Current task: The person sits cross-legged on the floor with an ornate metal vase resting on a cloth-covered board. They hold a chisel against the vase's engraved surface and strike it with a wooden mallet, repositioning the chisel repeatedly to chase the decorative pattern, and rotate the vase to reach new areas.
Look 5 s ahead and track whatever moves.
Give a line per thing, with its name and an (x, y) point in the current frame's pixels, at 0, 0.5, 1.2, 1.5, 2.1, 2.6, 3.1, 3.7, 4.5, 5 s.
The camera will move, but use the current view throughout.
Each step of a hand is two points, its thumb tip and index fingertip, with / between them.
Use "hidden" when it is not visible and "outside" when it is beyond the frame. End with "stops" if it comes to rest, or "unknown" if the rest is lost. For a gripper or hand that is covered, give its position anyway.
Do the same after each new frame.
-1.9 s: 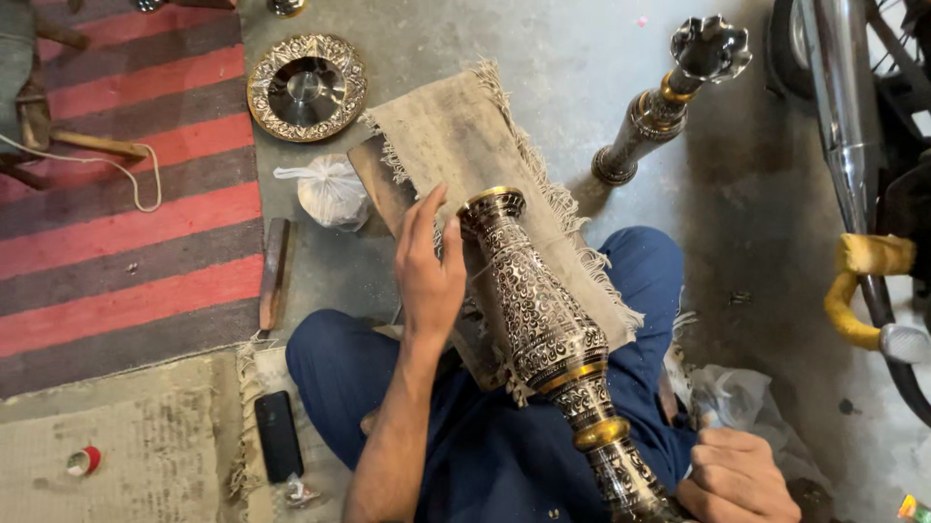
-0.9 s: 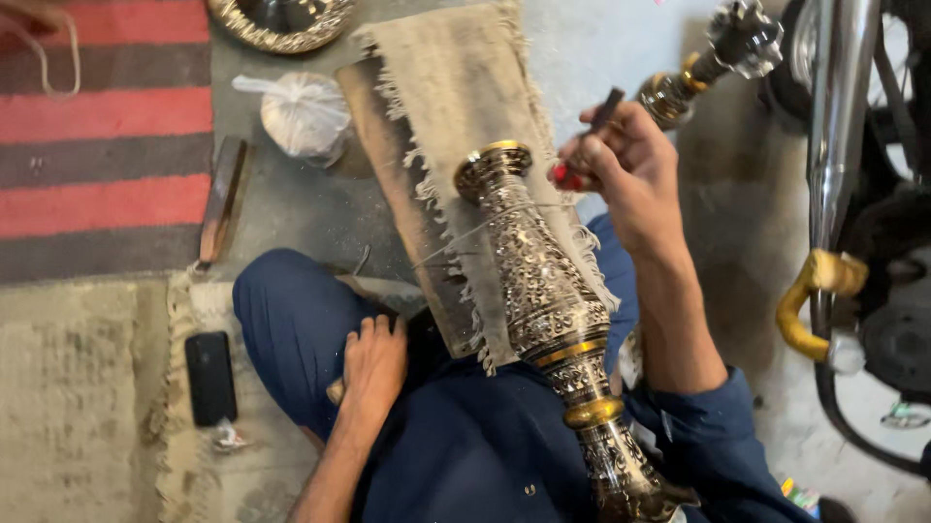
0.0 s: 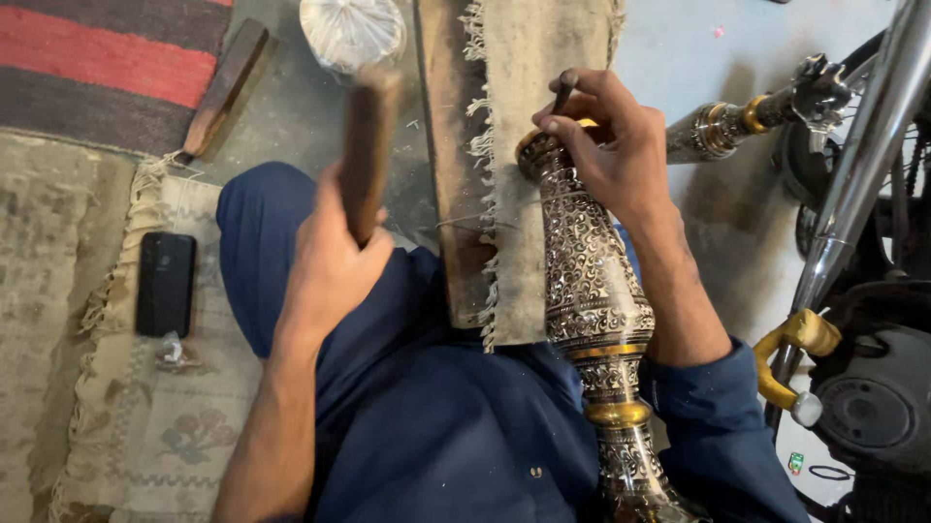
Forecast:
flat wooden mallet stick: (365, 174) (430, 102) (435, 79) (438, 76) (419, 60) (405, 95) (444, 68) (451, 62) (426, 57) (425, 49)
small metal chisel: (560, 99) (558, 104) (560, 96) (561, 97) (557, 97) (562, 99) (576, 90) (578, 88) (567, 98) (584, 89)
left hand: (379, 226)/(352, 158) (390, 126)/(441, 38) (388, 121)/(435, 33) (394, 109)/(436, 24) (387, 114)/(429, 29) (386, 123)/(429, 39) (428, 115)/(437, 19) (412, 80)/(470, 2) (409, 89)/outside (389, 74)/outside
right hand: (550, 117)/(564, 81) (550, 118)/(561, 79) (547, 116)/(563, 74) (548, 116)/(563, 73) (546, 119)/(558, 77) (555, 114)/(565, 74) (560, 109)/(578, 68) (562, 109)/(580, 72) (558, 112)/(572, 73) (566, 111)/(580, 72)

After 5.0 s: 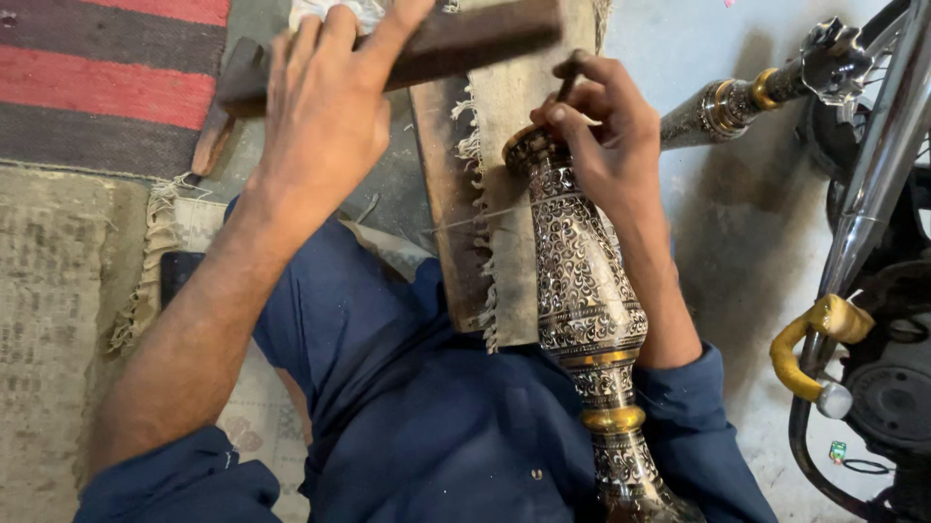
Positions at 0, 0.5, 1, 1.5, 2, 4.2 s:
flat wooden mallet stick: (396, 58) (408, 70) (420, 80) (416, 40) hidden hidden
small metal chisel: (567, 83) (565, 90) (583, 83) (580, 85) (582, 81) (590, 91)
right hand: (551, 107)/(561, 65) (557, 108)/(577, 71) (566, 105)/(583, 67) (561, 105)/(589, 72) (560, 103)/(588, 60) (574, 106)/(607, 75)

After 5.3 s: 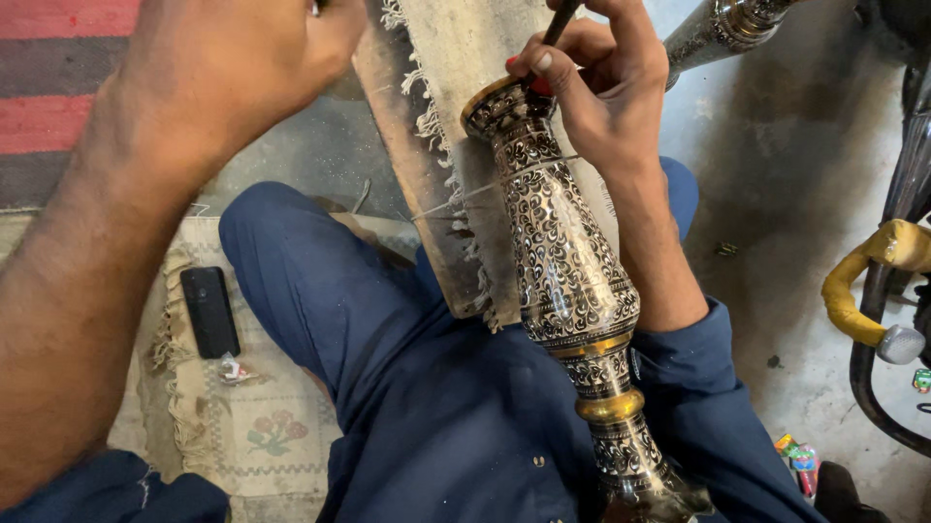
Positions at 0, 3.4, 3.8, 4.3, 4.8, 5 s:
flat wooden mallet stick: hidden hidden hidden outside (364, 230) (373, 244)
small metal chisel: (559, 26) (549, 40) (553, 37) (551, 32) (609, 212) (579, 242)
right hand: (543, 49)/(567, 5) (540, 50)/(563, 11) (540, 55)/outside (540, 53)/(565, 14) (611, 216)/(596, 208) (583, 247)/(564, 240)

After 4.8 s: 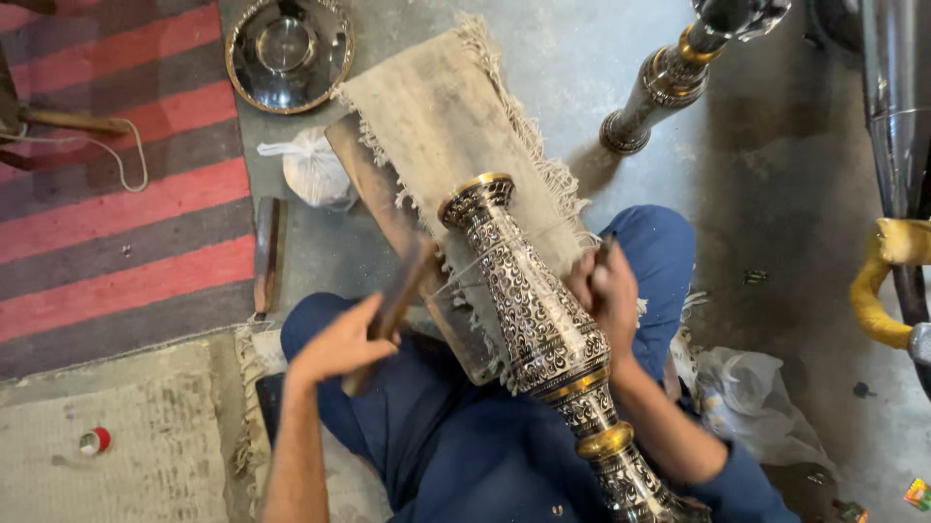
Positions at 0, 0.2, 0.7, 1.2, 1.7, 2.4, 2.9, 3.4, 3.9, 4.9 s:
engraved black and gold metal vase: (559, 354) (559, 354) (559, 354) (561, 339) (562, 355) (580, 354) (555, 332) (529, 298) (552, 353) (552, 353)
flat wooden mallet stick: (390, 315) (395, 326) (395, 326) (395, 326) hidden hidden hidden hidden (390, 321) (300, 184)
small metal chisel: (602, 261) (586, 293) (580, 294) (611, 270) (628, 221) (522, 135) (472, 101) (525, 111) (497, 146) (481, 145)
left hand: (397, 339)/(396, 307) (402, 279)/(398, 257) (439, 192)/(442, 178) (510, 156)/(494, 174) (481, 161)/(495, 170) (471, 202)/(478, 195) (464, 182)/(473, 170) (468, 175)/(472, 185) (414, 336)/(408, 301) (332, 220)/(324, 148)
right hand: (603, 264)/(590, 260) (591, 297)/(572, 294) (576, 302)/(565, 295) (619, 261)/(596, 250) (627, 229)/(612, 226) (515, 161)/(516, 115) (467, 137)/(461, 90) (518, 131)/(518, 89) (496, 171)/(490, 138) (480, 172)/(480, 130)

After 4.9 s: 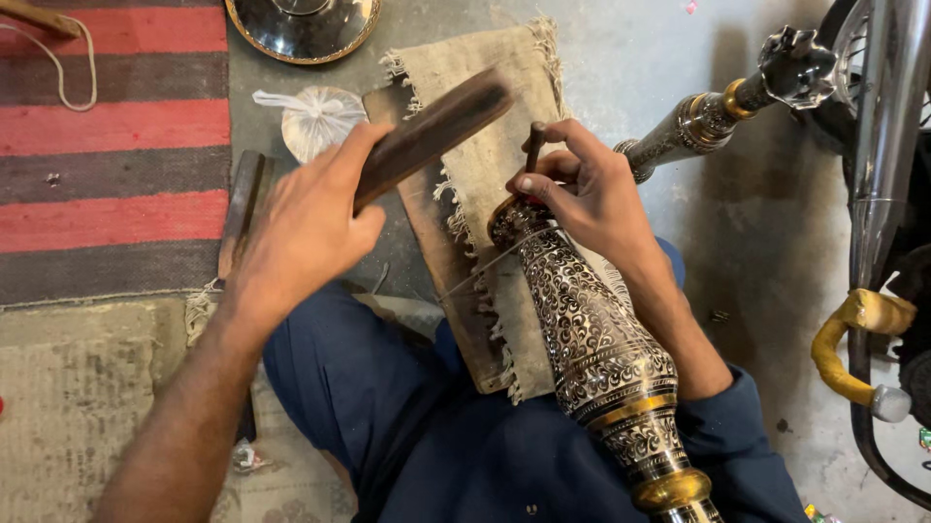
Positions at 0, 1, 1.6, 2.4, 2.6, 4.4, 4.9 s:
flat wooden mallet stick: (386, 163) (381, 140) (383, 131) (370, 114) (377, 128) (324, 267) (317, 290)
left hand: (371, 202)/(383, 123) (370, 157)/(404, 77) (380, 158)/(413, 72) (351, 128)/(411, 66) (359, 146)/(400, 71) (337, 290)/(321, 240) (338, 300)/(313, 272)

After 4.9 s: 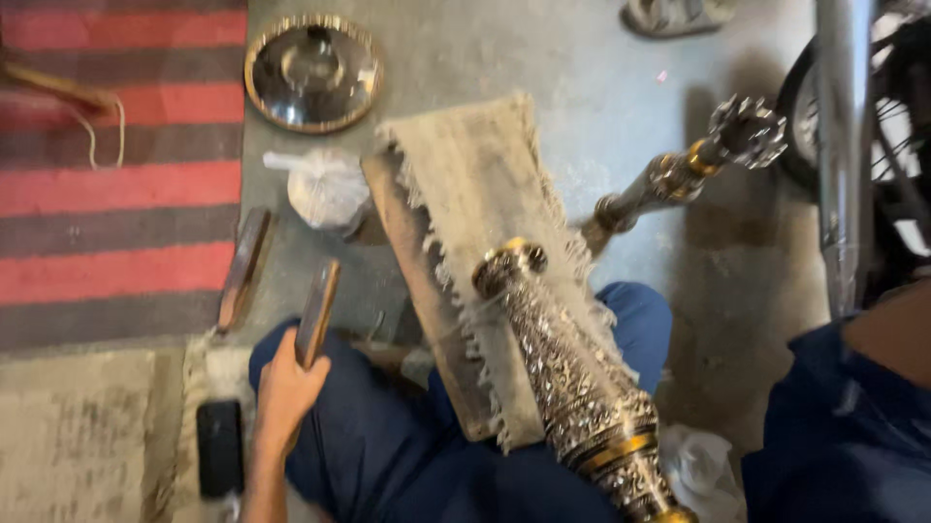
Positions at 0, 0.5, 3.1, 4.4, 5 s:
flat wooden mallet stick: (311, 337) (305, 341) hidden (389, 194) (387, 184)
small metal chisel: hidden hidden (585, 197) (522, 220) (523, 219)

